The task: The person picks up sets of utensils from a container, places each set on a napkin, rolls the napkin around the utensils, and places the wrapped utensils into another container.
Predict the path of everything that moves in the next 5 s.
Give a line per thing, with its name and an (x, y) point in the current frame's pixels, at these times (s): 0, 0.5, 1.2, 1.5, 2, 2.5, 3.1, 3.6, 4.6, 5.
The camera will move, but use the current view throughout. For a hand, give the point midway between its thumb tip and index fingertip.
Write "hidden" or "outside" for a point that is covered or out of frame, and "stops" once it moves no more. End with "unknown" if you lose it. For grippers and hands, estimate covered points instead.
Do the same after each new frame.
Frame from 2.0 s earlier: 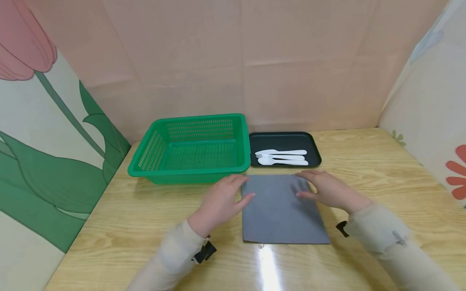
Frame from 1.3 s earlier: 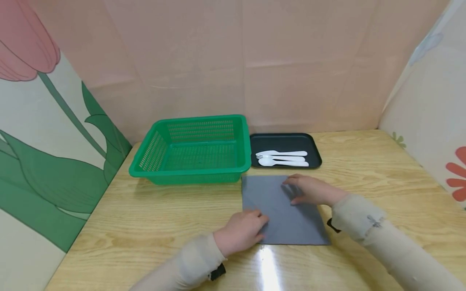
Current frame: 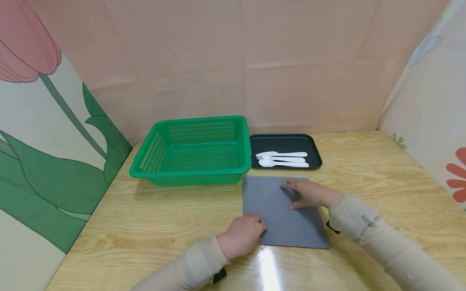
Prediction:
left hand: (270, 238) (270, 238) (270, 235) (270, 234) (270, 232) (270, 232) (270, 230) (270, 230) (269, 228) (268, 226)
right hand: (294, 198) (295, 200) (297, 200) (298, 201) (300, 202) (300, 202) (301, 204) (302, 205) stops

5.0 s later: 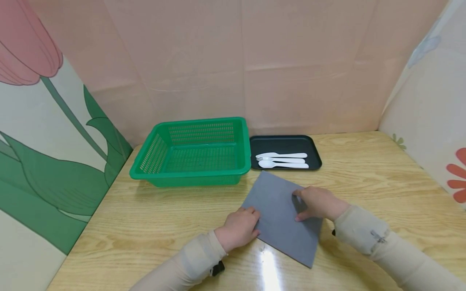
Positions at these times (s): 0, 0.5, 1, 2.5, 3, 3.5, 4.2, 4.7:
left hand: (267, 226) (267, 225) (266, 224) (263, 222) stops
right hand: (304, 209) (305, 212) (306, 215) (307, 219) (307, 219) (306, 216) (306, 204) (306, 188)

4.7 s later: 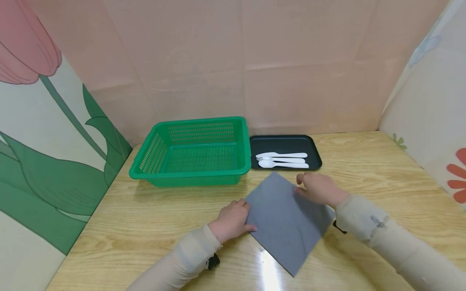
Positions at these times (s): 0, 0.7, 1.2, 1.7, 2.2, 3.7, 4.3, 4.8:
right hand: (306, 188) (308, 176) (307, 169) (302, 166) stops

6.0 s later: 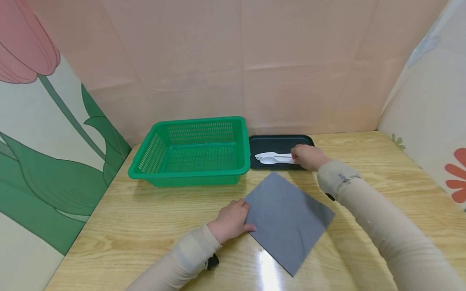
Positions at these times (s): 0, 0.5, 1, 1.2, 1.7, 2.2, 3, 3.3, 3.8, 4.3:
white plastic spoon: (284, 161) (284, 162) (283, 163) (283, 164) (283, 165) (283, 165) (282, 166) (282, 166) (282, 169) (282, 172)
right hand: (304, 162) (304, 164) (303, 165) (302, 166) (305, 168) (304, 168) (303, 171) (303, 172) (302, 175) (301, 177)

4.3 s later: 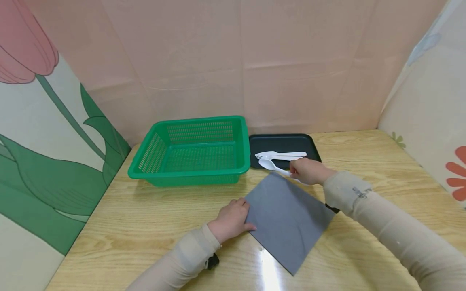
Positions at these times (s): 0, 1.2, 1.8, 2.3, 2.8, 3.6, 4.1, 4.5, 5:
white plastic spoon: (282, 171) (283, 176) (283, 178) (282, 180) (281, 182) (278, 187) (277, 189) (275, 191) (273, 192)
right hand: (301, 176) (300, 181) (299, 183) (299, 185) (297, 188) (291, 193) (289, 196) (287, 199) (284, 201)

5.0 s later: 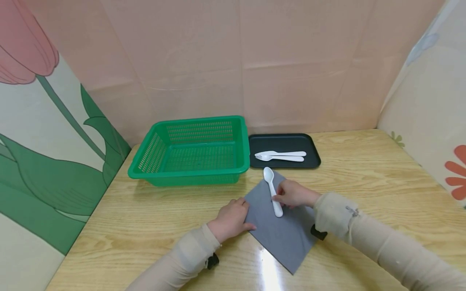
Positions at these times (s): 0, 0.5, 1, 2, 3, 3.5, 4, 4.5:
right hand: (284, 201) (282, 202) (281, 204) (281, 203) (281, 203) (282, 201) (284, 197) (287, 191)

